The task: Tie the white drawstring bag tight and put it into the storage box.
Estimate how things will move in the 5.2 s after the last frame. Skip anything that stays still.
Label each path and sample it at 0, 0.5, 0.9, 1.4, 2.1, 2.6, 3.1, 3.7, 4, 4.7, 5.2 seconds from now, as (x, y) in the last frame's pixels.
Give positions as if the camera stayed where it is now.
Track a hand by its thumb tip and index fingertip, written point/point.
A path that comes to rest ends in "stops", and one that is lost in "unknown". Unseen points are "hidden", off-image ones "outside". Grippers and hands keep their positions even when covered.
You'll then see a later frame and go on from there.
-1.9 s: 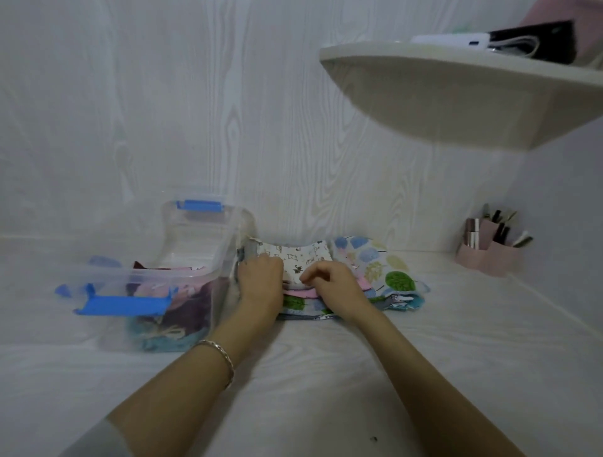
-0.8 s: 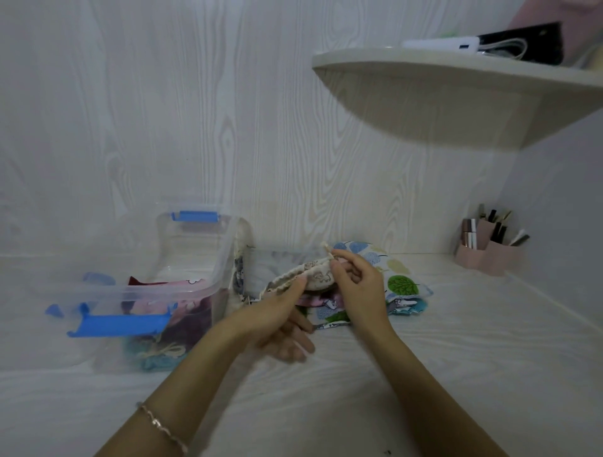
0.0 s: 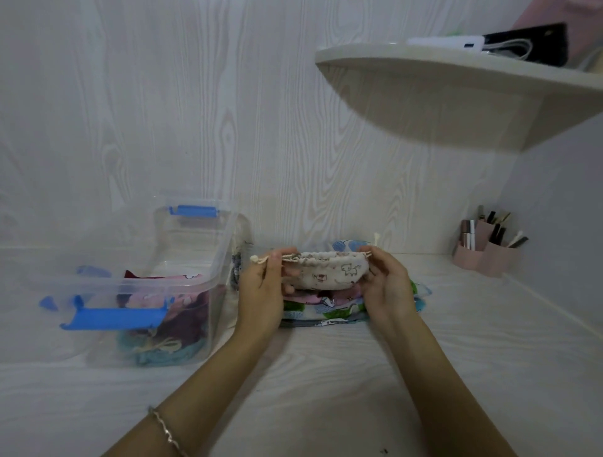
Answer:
white printed drawstring bag: (324, 270) (325, 291) (316, 307) (314, 323) (318, 295) (326, 311) (321, 317) (311, 318) (313, 314) (315, 304) (311, 311)
left hand: (272, 251)/(296, 250) (267, 252)/(275, 277) (294, 251)/(315, 266) (310, 262)/(315, 291) (282, 263)/(288, 277) (322, 286)/(327, 294) (325, 290)/(311, 297) (306, 276)/(302, 302) (313, 282)/(312, 290) (308, 274)/(314, 280) (304, 281)/(309, 290)
right hand: (369, 249)/(360, 251) (380, 250)/(376, 253) (315, 270)/(304, 279) (302, 286)/(316, 314) (338, 256)/(329, 268) (323, 265)/(313, 277) (317, 268)/(306, 283) (307, 288)/(296, 283) (315, 285)/(301, 287) (316, 283)/(314, 268) (307, 288)/(300, 278)

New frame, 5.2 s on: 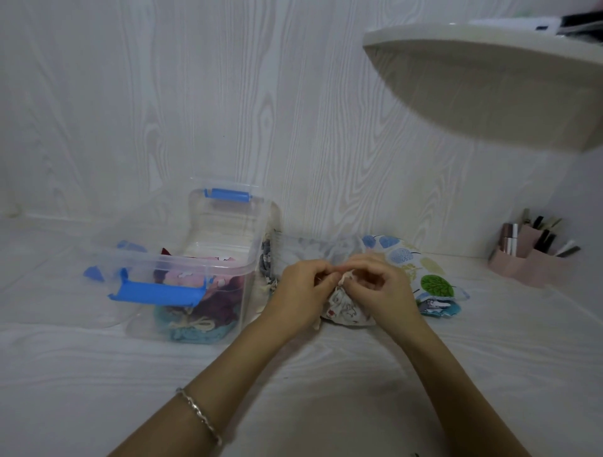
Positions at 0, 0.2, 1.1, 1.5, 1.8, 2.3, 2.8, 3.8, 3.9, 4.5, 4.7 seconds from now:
white printed drawstring bag: (344, 304) (349, 303) (355, 293) (339, 314) (338, 310) (353, 307) (356, 307) (342, 308) (343, 310) (350, 305) (352, 302)
left hand: (338, 273)/(342, 283) (340, 271)/(343, 276) (330, 264)/(331, 278) (328, 274)/(328, 284) (325, 264)/(329, 251) (348, 278)/(341, 281) (350, 276)/(353, 268) (338, 275)/(337, 283) (340, 276)/(338, 283) (342, 274)/(338, 281) (343, 272)/(343, 279)
right hand: (341, 281)/(335, 270) (351, 267)/(350, 266) (386, 250)/(375, 251) (337, 287)/(328, 290) (334, 288)/(331, 301) (348, 266)/(350, 290) (353, 267)/(346, 270) (344, 280)/(344, 271) (346, 280)/(340, 269) (347, 278)/(354, 268) (350, 277)/(362, 267)

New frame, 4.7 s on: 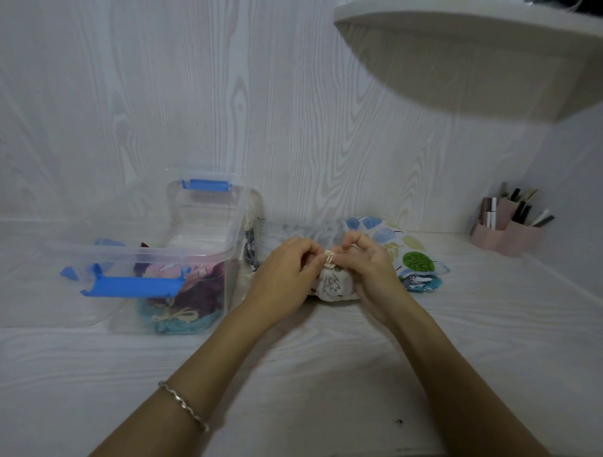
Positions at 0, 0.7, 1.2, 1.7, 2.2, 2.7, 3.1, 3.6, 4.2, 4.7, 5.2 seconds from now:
white printed drawstring bag: (334, 283) (325, 285) (326, 286) (331, 286) (330, 292) (333, 290) (336, 294) (324, 298) (316, 303) (320, 300) (324, 296)
left hand: (324, 254)/(324, 260) (318, 253)/(319, 260) (321, 256)/(325, 259) (317, 255)/(318, 257) (318, 259)/(318, 261) (309, 267)/(309, 272) (329, 262)/(342, 247) (322, 265)/(314, 247) (321, 276)/(321, 258) (318, 272)/(323, 261) (316, 262)/(322, 268)
right hand: (331, 258)/(342, 247) (324, 257)/(322, 253) (327, 255)/(326, 255) (341, 247)/(335, 271) (328, 263)/(322, 274) (334, 263)/(334, 256) (331, 265)/(322, 256) (321, 270)/(331, 265) (320, 277)/(312, 272) (320, 270)/(316, 280) (320, 267)/(313, 272)

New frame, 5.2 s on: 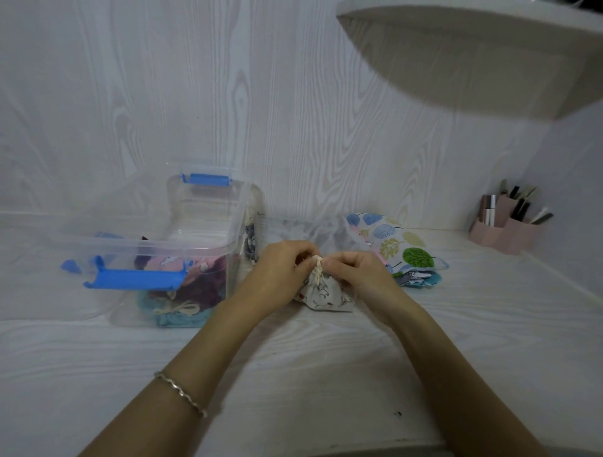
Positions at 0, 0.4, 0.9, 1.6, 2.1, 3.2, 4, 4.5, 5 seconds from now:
white printed drawstring bag: (325, 290) (324, 290) (322, 293) (325, 287) (342, 258) (162, 170) (192, 236) (171, 250) (171, 250)
left hand: (317, 257)/(323, 263) (317, 257)/(319, 267) (323, 269)/(317, 267) (310, 260)/(311, 266) (317, 232)/(342, 293) (183, 155)/(213, 173) (177, 277)/(177, 276) (243, 167)/(246, 145) (281, 262)/(279, 252)
right hand: (321, 262)/(314, 267) (321, 262)/(321, 261) (325, 266)/(326, 270) (338, 269)/(338, 270) (334, 250)/(336, 242) (198, 172)/(194, 155) (195, 255)/(201, 249) (243, 152)/(209, 151) (332, 263)/(314, 247)

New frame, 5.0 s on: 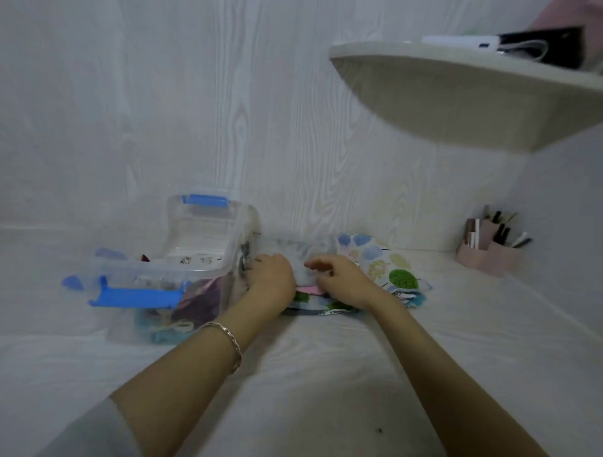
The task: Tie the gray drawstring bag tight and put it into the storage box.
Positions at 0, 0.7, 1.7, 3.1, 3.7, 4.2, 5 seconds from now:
gray drawstring bag: (298, 259) (309, 260) (339, 272) (330, 275) (321, 291) (317, 312) (320, 313)
left hand: (274, 281)/(273, 271) (315, 227)/(315, 217) (356, 310)/(321, 284) (275, 219)/(269, 199) (247, 199)/(241, 178) (346, 198)/(345, 204) (324, 266)/(327, 250)
right hand: (322, 283)/(305, 267) (320, 243)/(314, 228) (367, 228)/(360, 226) (394, 251)/(403, 249) (387, 254)/(371, 248) (313, 268)/(296, 268) (329, 235)/(313, 246)

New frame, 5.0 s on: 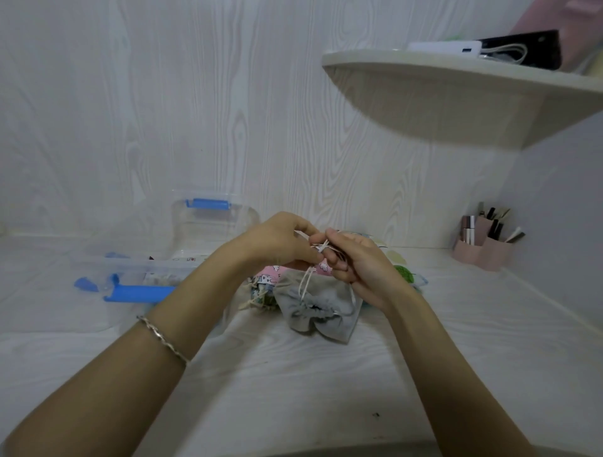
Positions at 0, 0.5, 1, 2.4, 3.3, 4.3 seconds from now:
gray drawstring bag: (318, 306) (319, 305) (317, 307) (318, 305) (322, 304) (324, 291)
left hand: (321, 261)/(323, 246) (310, 253)/(314, 249) (303, 245)/(308, 257) (321, 227)/(312, 257) (351, 268)/(346, 280) (324, 233)/(333, 246)
right hand: (325, 232)/(310, 243) (330, 238)/(321, 249) (325, 237)/(317, 250) (361, 221)/(341, 236) (361, 200)/(363, 224) (327, 256)/(323, 261)

